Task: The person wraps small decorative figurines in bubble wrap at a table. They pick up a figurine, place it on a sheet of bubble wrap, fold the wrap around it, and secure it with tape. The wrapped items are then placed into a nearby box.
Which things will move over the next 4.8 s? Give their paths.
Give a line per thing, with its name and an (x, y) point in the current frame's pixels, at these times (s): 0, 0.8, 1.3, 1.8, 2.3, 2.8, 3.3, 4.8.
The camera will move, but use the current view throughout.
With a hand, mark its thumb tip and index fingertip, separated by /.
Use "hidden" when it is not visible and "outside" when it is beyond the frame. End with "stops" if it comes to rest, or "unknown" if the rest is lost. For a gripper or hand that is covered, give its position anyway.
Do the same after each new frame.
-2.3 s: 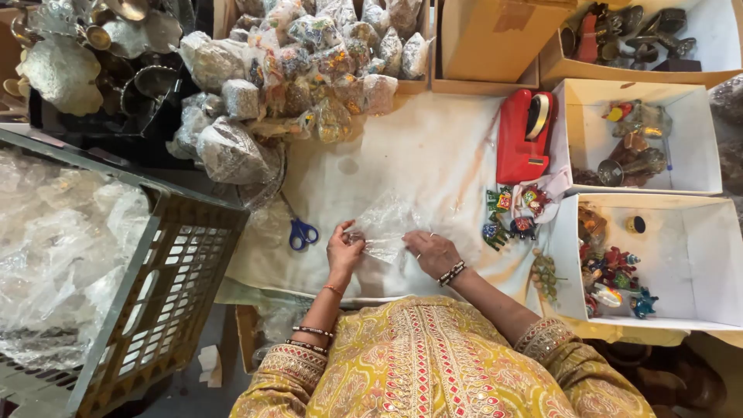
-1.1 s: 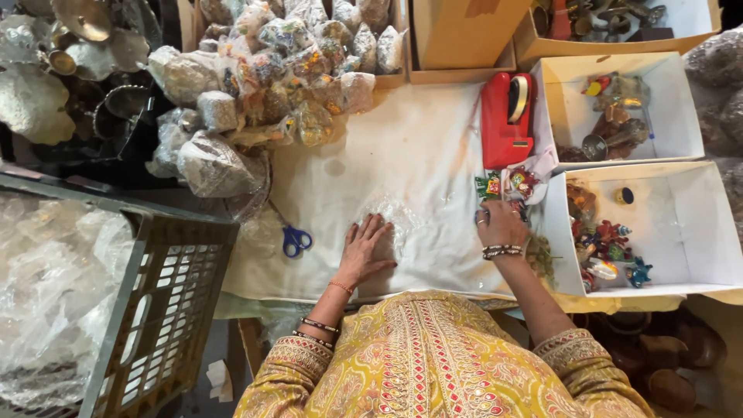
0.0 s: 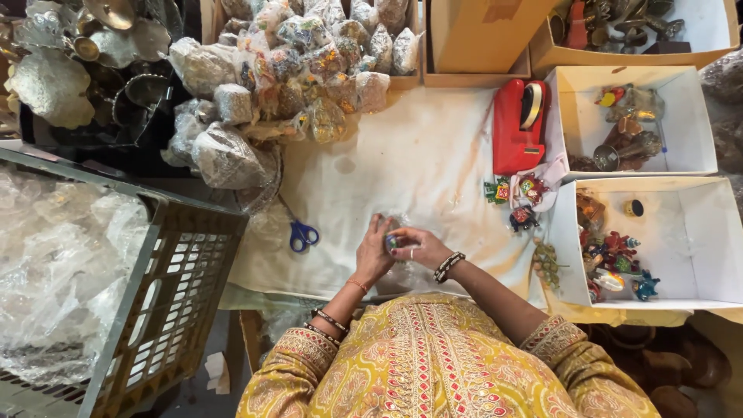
green and blue camel figurine: (391, 242) (408, 224) (406, 225) (404, 227) (410, 224) (410, 224) (410, 224) (434, 200)
small clear bubble wrap sheet: (401, 244) (401, 236) (402, 227) (402, 230) (416, 230) (426, 232) (426, 228) (407, 224)
left hand: (397, 250)/(391, 218) (388, 215)/(381, 207) (399, 260)/(404, 247) (399, 255)/(403, 246) (401, 254)/(400, 248) (400, 255)/(403, 249) (400, 248)/(399, 244) (399, 256)/(404, 249)
right hand: (395, 253)/(388, 237) (404, 237)/(410, 214) (414, 227)/(418, 214) (413, 228)/(405, 215) (433, 227)/(434, 224) (437, 225)/(435, 227) (439, 224)/(437, 228) (433, 206)/(442, 192)

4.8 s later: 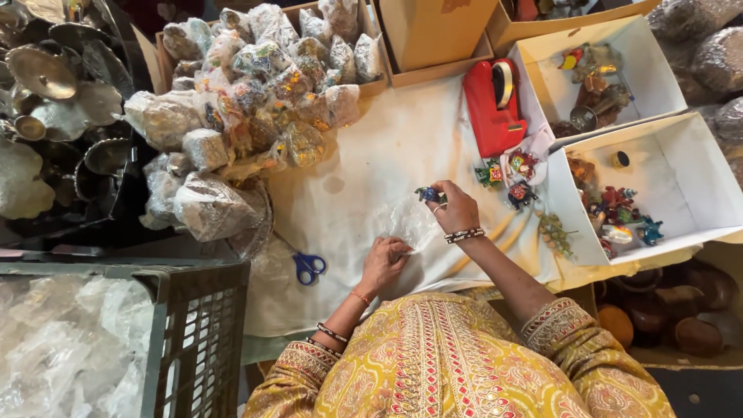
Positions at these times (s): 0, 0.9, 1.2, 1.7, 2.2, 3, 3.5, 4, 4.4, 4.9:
green and blue camel figurine: (428, 195) (427, 180) (427, 177) (427, 177) (427, 177) (425, 180) (410, 187) (402, 206) (404, 205) (400, 220)
small clear bubble wrap sheet: (412, 228) (400, 220) (401, 220) (409, 224) (410, 224) (404, 215) (400, 223) (391, 226) (402, 234) (397, 238)
left hand: (407, 258)/(410, 250) (410, 258)/(409, 247) (411, 258)/(410, 248) (399, 262)/(402, 258) (411, 261)/(411, 229) (408, 261)/(410, 232) (397, 251)/(404, 235) (400, 232)/(390, 226) (408, 261)/(399, 227) (397, 232)/(383, 211)
right hand: (429, 202)/(435, 186) (428, 194)/(436, 171) (426, 196)/(433, 182) (417, 243)/(417, 235) (429, 212)/(429, 209) (436, 177)/(431, 171) (428, 185)/(423, 181) (421, 203)/(415, 199) (424, 202)/(418, 197) (419, 218)/(413, 213)

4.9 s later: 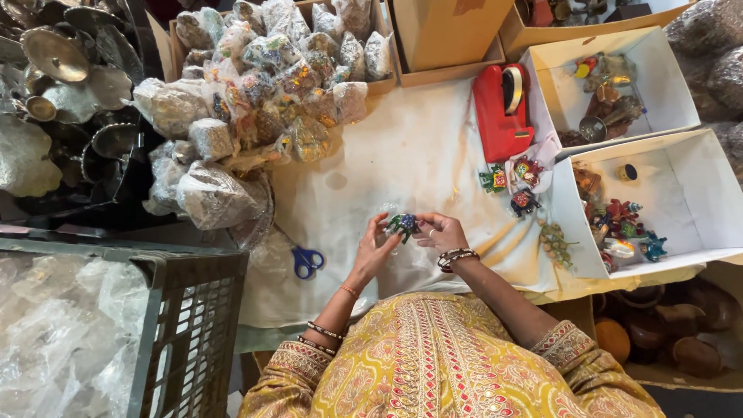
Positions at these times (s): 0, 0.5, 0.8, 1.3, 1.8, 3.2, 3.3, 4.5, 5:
green and blue camel figurine: (403, 224) (388, 218) (389, 219) (395, 225) (392, 226) (401, 238) (405, 235) (401, 223) (419, 227)
small clear bubble wrap sheet: (402, 244) (402, 244) (401, 239) (413, 241) (400, 231) (405, 227) (405, 227) (405, 227) (413, 226)
left hand: (399, 236)/(386, 214) (384, 221)/(389, 215) (384, 223)/(391, 220) (388, 228)/(394, 225) (381, 226)/(390, 225) (398, 244)/(399, 230) (401, 248)/(396, 226) (420, 272)/(412, 237) (405, 239)/(404, 232)
right hand: (422, 223)/(416, 218) (401, 245)/(416, 217) (415, 241)/(417, 234) (430, 234)/(430, 232) (408, 238)/(413, 225) (404, 247)/(404, 227) (410, 244)/(410, 227) (410, 226)/(406, 213) (427, 231)/(423, 216)

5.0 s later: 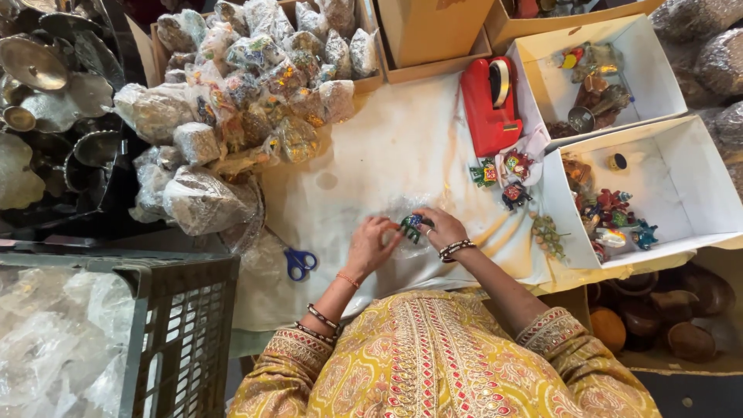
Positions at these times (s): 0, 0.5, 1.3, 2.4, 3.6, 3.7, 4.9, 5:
left hand: (399, 236)/(397, 229) (408, 238)/(408, 236) (402, 207)/(393, 184) (407, 232)/(414, 220) (403, 237)/(414, 231) (404, 238)/(407, 236) (391, 258)/(388, 234) (389, 251)/(388, 247)

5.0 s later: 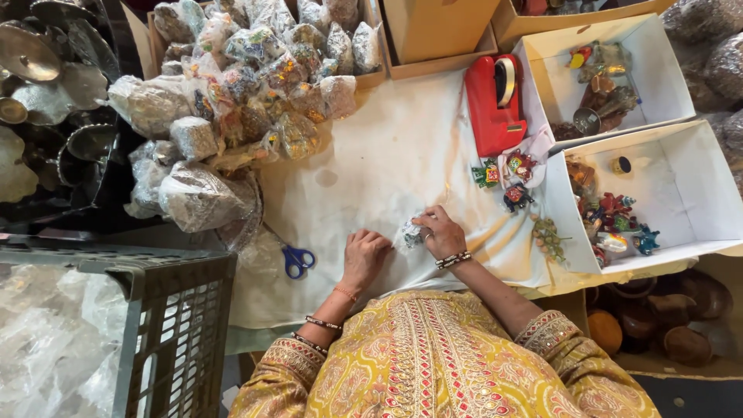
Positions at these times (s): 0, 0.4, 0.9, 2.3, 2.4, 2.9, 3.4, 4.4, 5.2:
green and blue camel figurine: (412, 236) (417, 231) (421, 231) (416, 230) (416, 228) (408, 218) (402, 219) (411, 216) (407, 222)
small clear bubble wrap sheet: (410, 235) (416, 228) (421, 231) (417, 228) (417, 227) (408, 217) (403, 218) (411, 215) (407, 221)
left hand: (390, 251)/(388, 246) (411, 238)/(410, 235) (412, 249)/(416, 239) (416, 240)/(407, 227) (416, 240)/(408, 227) (409, 229)/(410, 216) (404, 227)/(404, 220) (401, 239)/(407, 229) (400, 238)/(403, 229)
right hand: (423, 231)/(414, 222) (423, 230)/(413, 222) (423, 228)/(416, 221) (420, 234)/(425, 217) (417, 234)/(421, 222) (420, 224)/(424, 198) (413, 229)/(410, 220) (419, 218)/(416, 216) (408, 229)/(409, 229)

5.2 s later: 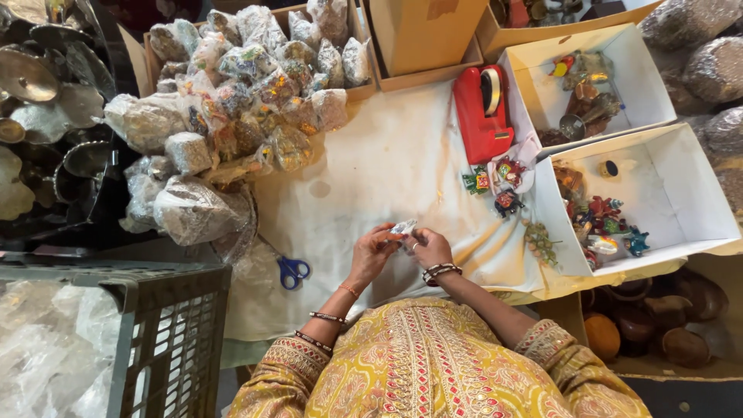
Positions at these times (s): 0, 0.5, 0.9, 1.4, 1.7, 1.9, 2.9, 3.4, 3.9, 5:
strip of clear tape: hidden hidden hidden (498, 117) (502, 112) (502, 123) (502, 141) (415, 221) (395, 238) (400, 239)
right hand: (406, 236)/(407, 237) (436, 207)/(439, 212) (501, 123)/(505, 119) (497, 122)/(500, 128) (507, 121)/(509, 125) (505, 128)/(505, 131) (502, 143)/(509, 148) (422, 220)/(420, 218) (397, 237)/(398, 242) (399, 244)/(414, 257)

